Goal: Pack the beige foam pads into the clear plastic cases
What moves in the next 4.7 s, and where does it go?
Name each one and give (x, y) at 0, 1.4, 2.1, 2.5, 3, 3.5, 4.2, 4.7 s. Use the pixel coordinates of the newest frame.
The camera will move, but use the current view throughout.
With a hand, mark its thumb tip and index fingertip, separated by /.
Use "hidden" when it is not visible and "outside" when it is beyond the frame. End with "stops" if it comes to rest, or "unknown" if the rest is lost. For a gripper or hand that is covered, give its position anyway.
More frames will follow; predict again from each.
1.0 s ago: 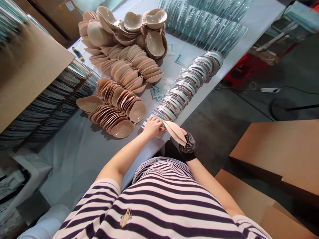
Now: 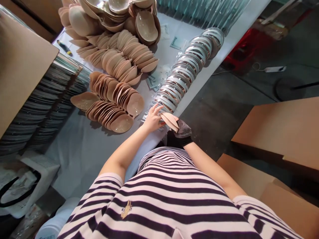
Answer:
pair of beige foam pads: (169, 121) (163, 116) hidden hidden hidden hidden hidden hidden
pair of beige foam pads: (129, 115) (129, 115) (129, 115) (127, 117) (120, 117) (151, 132) (159, 142) (157, 142)
left hand: (164, 123)/(162, 121) (162, 121)/(163, 120) (165, 115)/(162, 115) (133, 118)/(130, 117) (122, 117)/(123, 121) (144, 128)/(146, 132) (154, 134)/(153, 138) (151, 135)/(151, 139)
right hand: (171, 125)/(172, 117) (167, 120)/(164, 117) (165, 118)/(169, 120) (137, 110)/(135, 109) (123, 115)/(121, 116) (146, 126)/(148, 127) (155, 130)/(155, 131) (153, 130)/(153, 132)

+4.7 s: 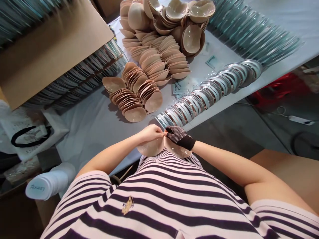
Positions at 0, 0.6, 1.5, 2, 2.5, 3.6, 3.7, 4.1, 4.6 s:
pair of beige foam pads: (165, 144) (168, 142) (166, 145) (163, 145) (165, 126) (157, 115) (157, 115) (161, 114) (166, 113)
clear film with printed logo: hidden hidden hidden hidden (181, 88) (179, 90) (179, 89) (169, 99) (168, 112)
left hand: (163, 135)/(161, 139) (168, 140)/(169, 140) (173, 142)/(169, 142) (165, 144)/(170, 139) (160, 118)/(165, 121) (155, 112)/(154, 112) (154, 111)/(153, 111) (157, 110)/(158, 107) (156, 112)/(166, 109)
right hand: (165, 132)/(164, 134) (171, 122)/(169, 124) (172, 139)/(171, 137) (175, 137)/(174, 137) (167, 111)/(164, 103) (181, 85)/(181, 86) (183, 82)/(183, 83) (177, 95)/(173, 99) (165, 117)/(165, 105)

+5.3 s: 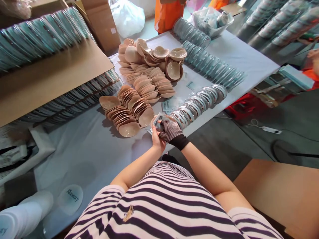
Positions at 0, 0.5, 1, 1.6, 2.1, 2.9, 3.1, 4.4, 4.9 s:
pair of beige foam pads: (159, 123) (161, 125) (164, 120) (174, 145) (167, 149) (161, 139) (160, 137) hidden hidden
left hand: (153, 125)/(161, 121) (159, 122)/(158, 121) (160, 119)/(156, 115) (162, 142)/(162, 140) (160, 144)/(161, 138) (160, 145)/(154, 128) (161, 145)/(155, 129) (161, 143)/(159, 137) (155, 130)/(155, 124)
right hand: (159, 130)/(160, 121) (168, 129)/(170, 116) (173, 122)/(170, 118) (178, 149)/(178, 144) (168, 156)/(170, 147) (165, 146)/(166, 143) (165, 142)/(165, 141) (160, 141)/(160, 142) (160, 140)/(159, 139)

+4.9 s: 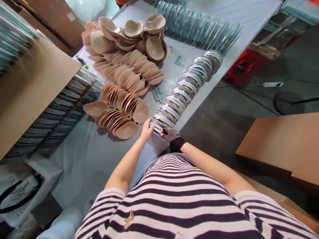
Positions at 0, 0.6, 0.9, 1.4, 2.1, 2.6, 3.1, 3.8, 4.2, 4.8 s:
stack of filled clear plastic cases: (202, 69) (200, 73) (202, 72) (204, 69) (199, 79) (201, 80) (202, 85) (206, 81) stops
left hand: (154, 124)/(152, 118) (168, 124)/(165, 113) (187, 106)/(184, 93) (183, 109)/(179, 97) (210, 96)/(201, 81) (201, 67)/(188, 66) (199, 53)/(198, 57) (202, 52)/(199, 58) (204, 50)/(199, 58) (202, 53)/(199, 57)
right hand: (161, 134)/(160, 133) (183, 100)/(182, 94) (185, 92)/(182, 88) (194, 91)/(189, 90) (210, 53)/(208, 50) (202, 52)/(197, 51) (210, 54)/(206, 57) (208, 67)/(209, 67) (209, 57)/(211, 61) (199, 56)/(196, 60)

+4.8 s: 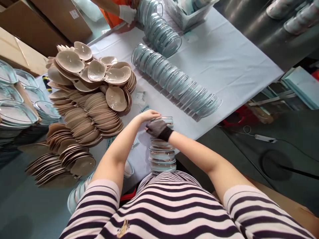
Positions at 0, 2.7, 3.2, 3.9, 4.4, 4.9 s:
right hand: (154, 124)/(154, 123) (157, 128)/(155, 127) (160, 131)/(161, 130) (172, 144)/(171, 142) (171, 143)/(174, 146) (146, 142)/(147, 139)

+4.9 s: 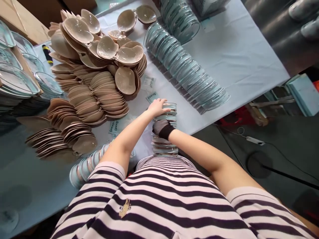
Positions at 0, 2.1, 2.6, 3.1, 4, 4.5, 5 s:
stack of filled clear plastic cases: (165, 129) (162, 127) (161, 125) (162, 126) (161, 117) stops
left hand: (170, 110)/(167, 101) (160, 150)/(151, 136) (164, 151)/(155, 137) (161, 147)/(156, 137) (166, 145)/(151, 128) (167, 145)/(154, 128) (163, 142)/(143, 134)
right hand: (152, 127)/(152, 125) (153, 141)/(154, 141) unknown

